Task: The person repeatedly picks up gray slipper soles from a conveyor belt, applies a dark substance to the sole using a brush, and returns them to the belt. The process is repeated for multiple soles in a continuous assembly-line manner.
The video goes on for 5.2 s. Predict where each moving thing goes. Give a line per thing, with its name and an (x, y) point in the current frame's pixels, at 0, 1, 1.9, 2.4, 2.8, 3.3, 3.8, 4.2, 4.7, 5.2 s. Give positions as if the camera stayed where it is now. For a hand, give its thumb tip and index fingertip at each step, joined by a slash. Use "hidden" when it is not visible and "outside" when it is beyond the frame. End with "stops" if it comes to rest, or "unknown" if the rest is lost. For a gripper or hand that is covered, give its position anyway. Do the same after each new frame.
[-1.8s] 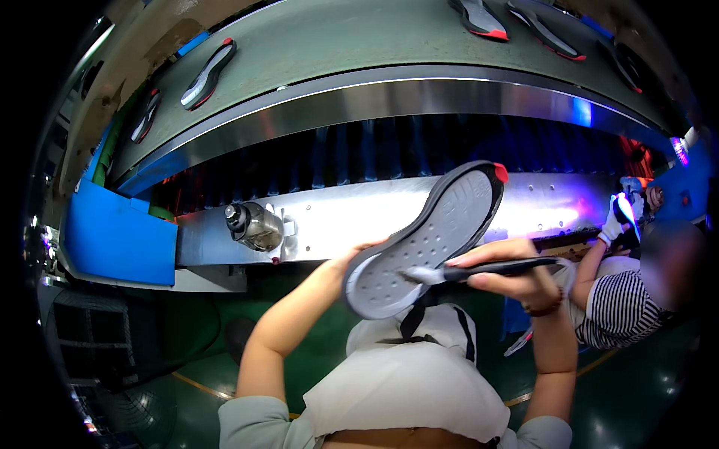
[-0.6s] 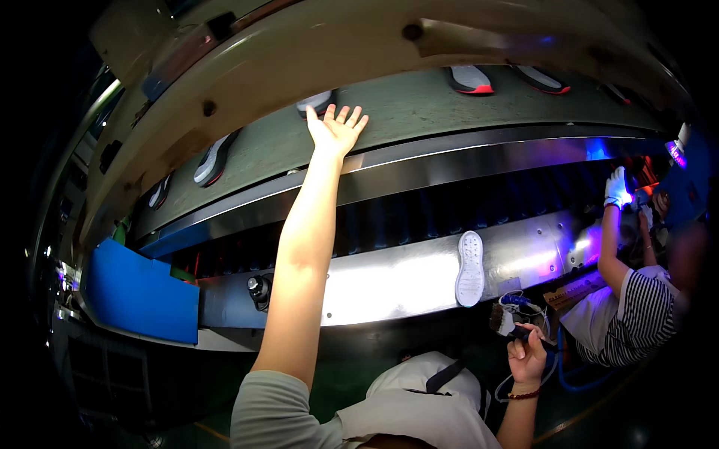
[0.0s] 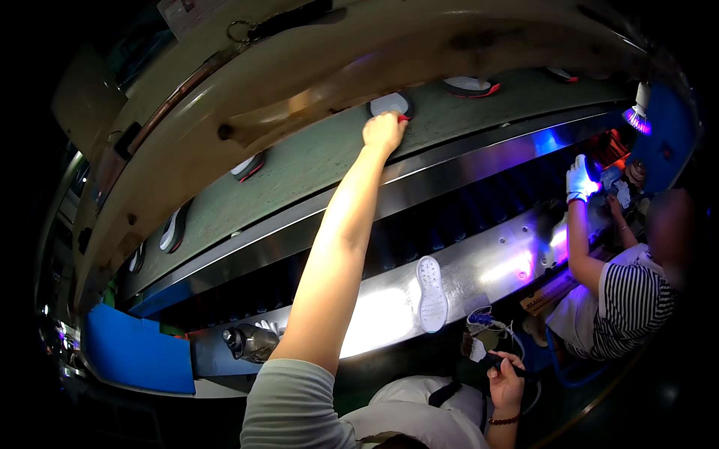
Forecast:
black-handled glue brush with feed tube: (497, 360) (477, 321) (395, 292) (394, 377) (376, 333) (393, 344) (405, 380) (415, 362) (401, 360) (380, 386)
gray sole with black rim and red tip: (390, 107) (384, 272) (357, 346) (321, 330) (341, 355) (301, 337) (280, 330) (292, 321) (286, 309) (299, 299)
left hand: (405, 122)/(394, 116) (369, 314)/(381, 287) (319, 318)/(380, 297) (296, 316)/(336, 292) (302, 320)/(357, 292) (269, 319)/(327, 280) (246, 308)/(303, 267) (248, 300)/(299, 264) (276, 333)/(330, 295) (295, 330)/(342, 297)
right hand: (504, 360)/(501, 353) (472, 321)/(472, 314) (385, 296)/(381, 289) (384, 375)/(378, 369) (363, 342)/(357, 331) (377, 363)/(371, 348) (397, 386)/(390, 377) (411, 380)/(403, 368) (404, 365)/(400, 354) (384, 388)/(376, 378)

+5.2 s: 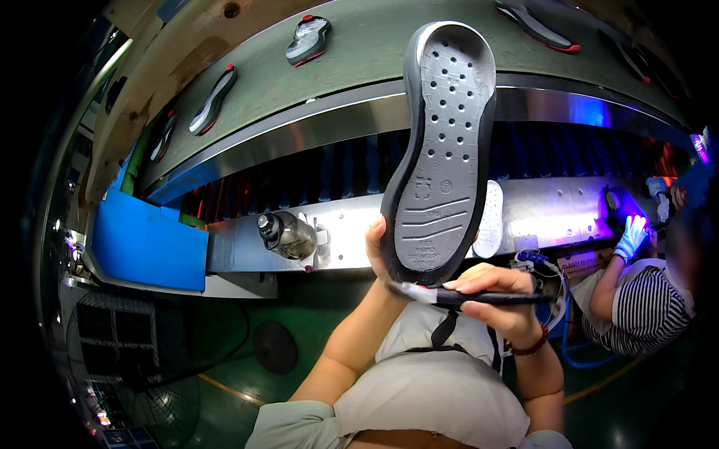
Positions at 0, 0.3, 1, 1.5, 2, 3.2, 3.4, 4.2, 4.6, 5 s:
black-handled glue brush with feed tube: (470, 297) (486, 278) (501, 295) (523, 278) (520, 302) (499, 239) (451, 307) (477, 306) (500, 308) (488, 314)
gray sole with black rim and red tip: (442, 157) (448, 157) (477, 254) (463, 264) (439, 254) (454, 269) (437, 250) (431, 240) (405, 222) (403, 214)
left hand: (376, 214)/(433, 190) (381, 209)/(427, 187) (430, 234)/(453, 243) (414, 246)/(434, 250) (371, 229)/(395, 235) (413, 243)/(466, 250) (393, 234)/(444, 236) (373, 228)/(440, 219) (339, 218)/(411, 182) (337, 218)/(409, 181)
right hand: (472, 302)/(468, 287) (476, 294)/(471, 280) (490, 310)/(482, 300) (512, 300)/(502, 291) (506, 315)/(498, 300) (488, 240)/(491, 231) (446, 297)/(448, 290) (466, 315)/(463, 302) (477, 318)/(476, 305) (475, 324)/(474, 311)

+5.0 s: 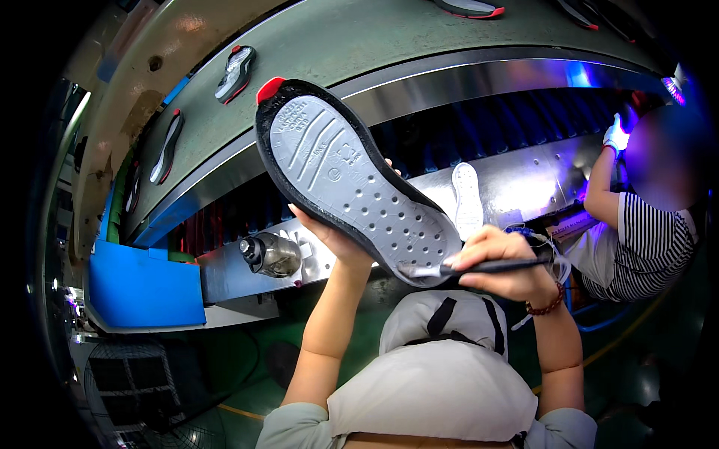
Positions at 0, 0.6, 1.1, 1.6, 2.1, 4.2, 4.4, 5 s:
black-handled glue brush with feed tube: (477, 267) (475, 290) (482, 278) (499, 259) (529, 261) (429, 220) (433, 188) (478, 215)
gray sole with black rim and red tip: (354, 185) (421, 170) (442, 241) (422, 257) (418, 258) (380, 235) (350, 242) (353, 267)
left hand: (288, 207)/(352, 151) (354, 230)/(392, 214) (417, 235)/(435, 236) (395, 243)/(408, 244) (371, 248)/(382, 249) (354, 240)/(381, 236) (324, 253)/(354, 242) (332, 299)/(359, 283)
right hand: (466, 282)/(459, 268) (464, 305)/(453, 292) (465, 300)/(452, 294) (493, 277)/(480, 270) (519, 273)/(509, 261) (417, 201)/(411, 200) (425, 183)/(421, 181) (480, 215)/(476, 209)

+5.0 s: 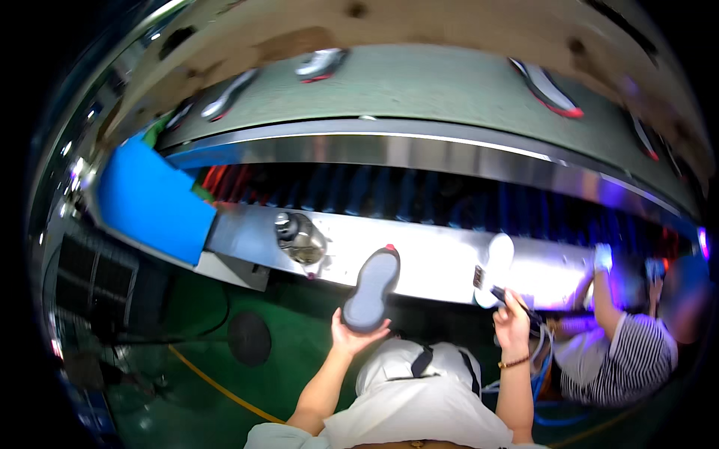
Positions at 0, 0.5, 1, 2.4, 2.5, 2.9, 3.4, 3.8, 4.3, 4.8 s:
black-handled glue brush with feed tube: (506, 296) (525, 312) (532, 329) (519, 317) (521, 320) (529, 320) (492, 288) (493, 263) (497, 319) (496, 301)
gray sole with black rim and red tip: (373, 288) (408, 279) (466, 79) (442, 70) stops
gray sole with black rim and red tip: (547, 89) (547, 89) (547, 89) (517, 135) (493, 140) (403, 264) (445, 293) (461, 301) (443, 285) (453, 284)
left hand: (339, 309)/(369, 305) (350, 291)/(390, 299) (437, 95)/(475, 95) (489, 160)/(500, 165) (455, 176)/(475, 176) (359, 264)/(430, 262) (394, 262)/(450, 261) (419, 268)/(468, 274) (396, 252)/(455, 250) (395, 245)/(453, 238)
right hand: (507, 297)/(506, 290) (530, 314)/(529, 307) (536, 328)/(536, 323) (517, 313)/(515, 305) (517, 315)/(517, 307) (526, 318)/(528, 310) (487, 290)/(486, 279) (479, 262)/(480, 253) (483, 324)/(484, 312) (482, 309)/(484, 294)

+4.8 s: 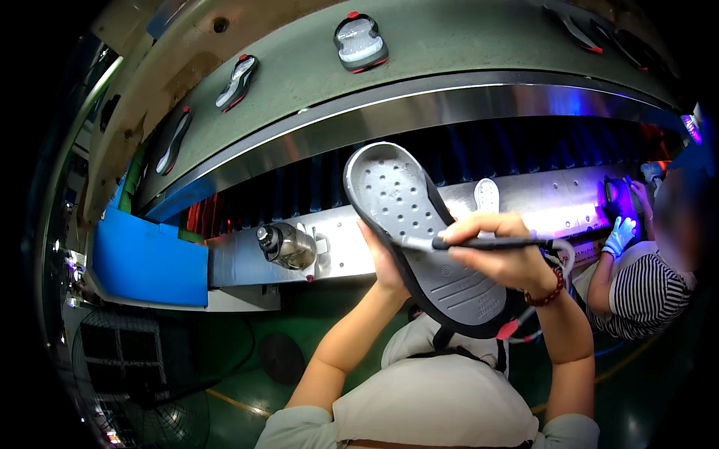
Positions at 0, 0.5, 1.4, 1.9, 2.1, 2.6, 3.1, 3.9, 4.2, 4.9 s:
black-handled glue brush with feed tube: (466, 244) (483, 285) (487, 262) (478, 279) (473, 288) (486, 275) (487, 289) (507, 266) (514, 311) (477, 227)
gray sole with black rim and red tip: (427, 241) (396, 213) (434, 158) (427, 159) (435, 158) (446, 158) (474, 221) (449, 262) (409, 255) (441, 268)
left hand: (353, 222)/(412, 196) (317, 206)/(381, 175) (350, 243)/(414, 193) (371, 216)/(408, 193) (371, 211)/(406, 189) (373, 221)/(407, 195) (414, 215)/(441, 205) (393, 250)/(413, 244) (351, 219)/(386, 217) (404, 232)/(467, 237)
right hand: (455, 256)/(451, 240) (480, 298)/(474, 285) (491, 267)/(487, 254) (475, 286)/(473, 271) (468, 300)/(464, 287) (476, 288)/(474, 271) (480, 301)/(470, 295) (499, 281)/(490, 273) (509, 326)/(506, 310) (466, 228)/(465, 220)

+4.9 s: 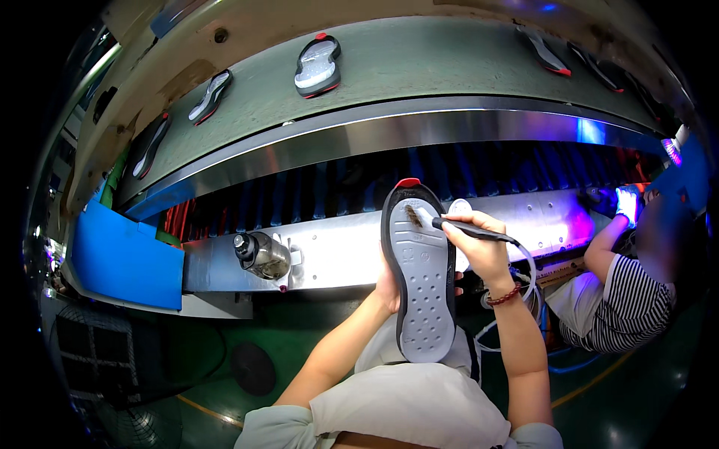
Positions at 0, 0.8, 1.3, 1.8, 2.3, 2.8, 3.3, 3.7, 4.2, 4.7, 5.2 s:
black-handled glue brush with feed tube: (458, 227) (442, 265) (462, 253) (461, 308) (466, 294) (455, 297) (489, 308) (495, 281) (511, 284) (512, 272) (478, 257)
gray sole with black rim and red tip: (421, 269) (413, 262) (392, 235) (359, 218) (361, 212) (412, 186) (450, 251) (445, 274) (415, 275) (410, 278) (421, 258)
left hand: (382, 235)/(448, 241) (353, 231)/(417, 217) (329, 216)/(408, 197) (290, 214)/(374, 168) (293, 208)/(376, 168) (345, 238)/(405, 215) (423, 240)/(441, 252) (429, 251)/(440, 266) (380, 258)/(394, 268) (359, 265)/(380, 275) (378, 259)/(402, 267)
right hand: (447, 228)/(445, 220) (426, 268)/(422, 258) (446, 263)/(442, 249) (452, 316)/(445, 302) (457, 310)/(451, 292) (452, 307)/(447, 291) (483, 327)/(470, 318) (484, 301)/(473, 293) (502, 300)/(492, 291) (506, 286)/(498, 278) (469, 273)/(460, 261)

